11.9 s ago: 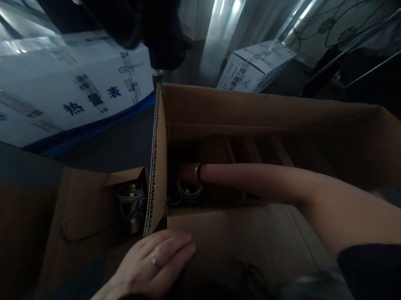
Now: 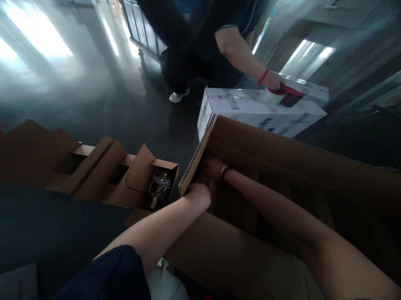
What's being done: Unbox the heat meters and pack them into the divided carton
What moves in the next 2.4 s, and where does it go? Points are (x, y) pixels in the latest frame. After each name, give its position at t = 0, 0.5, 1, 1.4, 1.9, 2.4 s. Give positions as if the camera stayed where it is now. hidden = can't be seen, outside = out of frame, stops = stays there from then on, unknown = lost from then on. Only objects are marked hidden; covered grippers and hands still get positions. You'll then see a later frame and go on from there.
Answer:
brown cardboard divider flap: hidden hidden (212, 179) (211, 178) (225, 178) (225, 178)

